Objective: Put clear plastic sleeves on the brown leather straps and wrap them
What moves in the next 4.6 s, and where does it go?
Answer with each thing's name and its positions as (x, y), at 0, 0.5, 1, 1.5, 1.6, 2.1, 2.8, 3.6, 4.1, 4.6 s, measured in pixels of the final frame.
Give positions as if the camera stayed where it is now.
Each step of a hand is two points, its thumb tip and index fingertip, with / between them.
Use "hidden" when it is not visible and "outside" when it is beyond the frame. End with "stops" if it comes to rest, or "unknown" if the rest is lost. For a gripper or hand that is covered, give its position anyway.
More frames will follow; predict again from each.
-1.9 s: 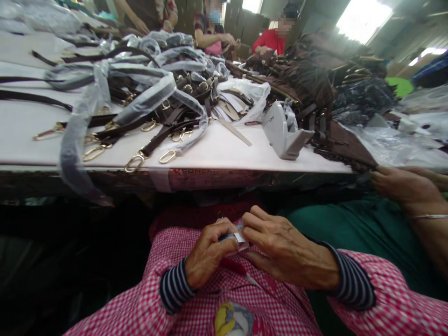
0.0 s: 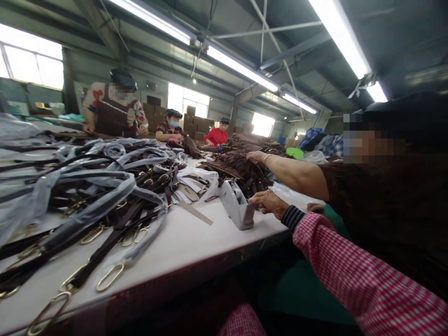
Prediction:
coiled plastic-sleeved strap with white paper band: hidden hidden hidden (205, 291) (203, 291) (198, 296) (211, 312) outside (173, 199) (153, 116)
right hand: (249, 201)/(252, 204) (254, 203)/(256, 205) (252, 223)/(259, 226) (233, 282)/(242, 294) (223, 286)/(233, 298) (211, 292)/(225, 299) (218, 291)/(223, 310) outside/(209, 335) unknown

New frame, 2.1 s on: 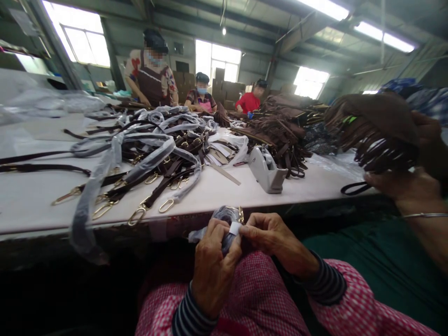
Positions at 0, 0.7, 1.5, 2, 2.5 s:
coiled plastic-sleeved strap with white paper band: (228, 229) (238, 241) (237, 265) (206, 151) (183, 66)
left hand: (236, 232)/(236, 243) (241, 232)/(240, 250) (241, 263)/(240, 266) unknown
right hand: (239, 227)/(250, 237) (245, 229)/(248, 244) (254, 266)/(237, 254) unknown

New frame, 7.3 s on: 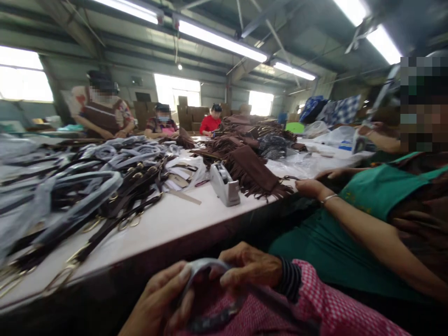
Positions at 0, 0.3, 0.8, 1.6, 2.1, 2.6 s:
brown leather strap in clear plastic sleeve: (206, 266) (201, 252) (180, 246) (185, 248) (190, 240) (191, 299)
right hand: (221, 284)/(214, 284) (222, 244)/(221, 250) (182, 241)/(197, 243) (187, 233)/(201, 237) (197, 251)/(192, 231) (217, 273)/(232, 281)

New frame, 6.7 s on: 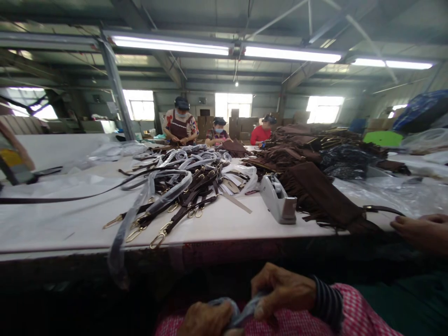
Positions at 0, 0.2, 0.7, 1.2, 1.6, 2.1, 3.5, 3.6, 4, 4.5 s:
brown leather strap in clear plastic sleeve: (238, 313) (224, 291) (230, 235) (238, 287) (230, 235) (240, 267) (229, 224) (231, 226) (231, 224) (222, 219)
right hand: (256, 322)/(261, 316) (235, 283)/(227, 257) (246, 314)/(240, 332) (250, 263)/(242, 259) (237, 278)/(224, 290) (259, 308)/(252, 292) (239, 228)/(234, 222) (239, 229)/(234, 222) (244, 226)/(234, 223) (230, 224)/(224, 222)

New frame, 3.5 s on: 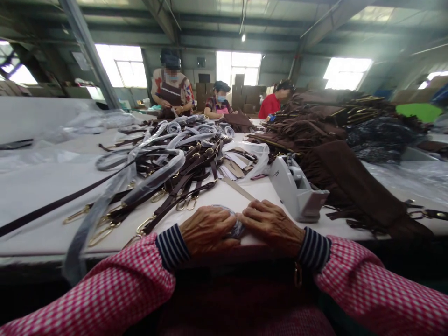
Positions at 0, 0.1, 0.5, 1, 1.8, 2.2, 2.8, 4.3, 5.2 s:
brown leather strap in clear plastic sleeve: (230, 222) (232, 225) (232, 222) (221, 214) (222, 210) (223, 210) (223, 214) (227, 210) (206, 229)
brown paper strip: (239, 189) (239, 189) (239, 189) (239, 189) (239, 189) hidden hidden (236, 188) (231, 229)
left hand: (240, 244)/(230, 232) (239, 243)/(231, 230) (231, 240)/(231, 226) (222, 237)/(229, 217) (226, 229)/(225, 218) (225, 224)/(222, 225) (226, 226)/(225, 223) (228, 222)/(223, 220) (199, 214)/(205, 209)
right hand: (243, 230)/(236, 219) (243, 230)/(237, 219) (250, 225)/(236, 220) (231, 222)/(223, 218) (226, 220)/(223, 220) (224, 197)/(223, 194) (220, 207)/(221, 208) (236, 209)/(235, 210) (249, 250)/(255, 258)

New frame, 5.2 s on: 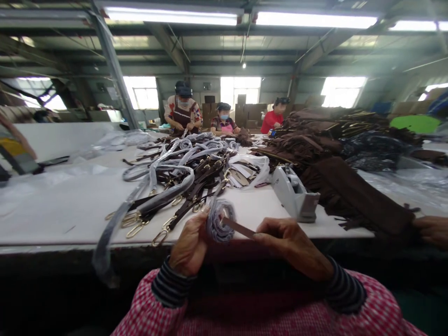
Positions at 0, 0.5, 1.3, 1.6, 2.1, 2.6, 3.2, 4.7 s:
brown leather strap in clear plastic sleeve: (221, 221) (224, 227) (226, 205) (237, 200) (240, 210) (235, 210) (240, 211) (237, 298)
brown paper strip: (239, 228) (237, 242) (237, 217) (231, 192) (238, 200) (233, 211) (239, 207) (246, 278)
left hand: (215, 210)/(219, 206) (224, 215)/(227, 219) (232, 193)/(225, 207) (241, 203)/(234, 210) (238, 215)/(237, 213) (241, 217)/(234, 208) (247, 223)/(247, 222) unknown
right hand: (255, 235)/(260, 243) (244, 244)/(251, 255) (251, 222)/(243, 210) (249, 214)/(245, 218) (243, 213)/(242, 218) (240, 214)/(239, 211) (244, 219)/(244, 220) (263, 311)/(240, 265)

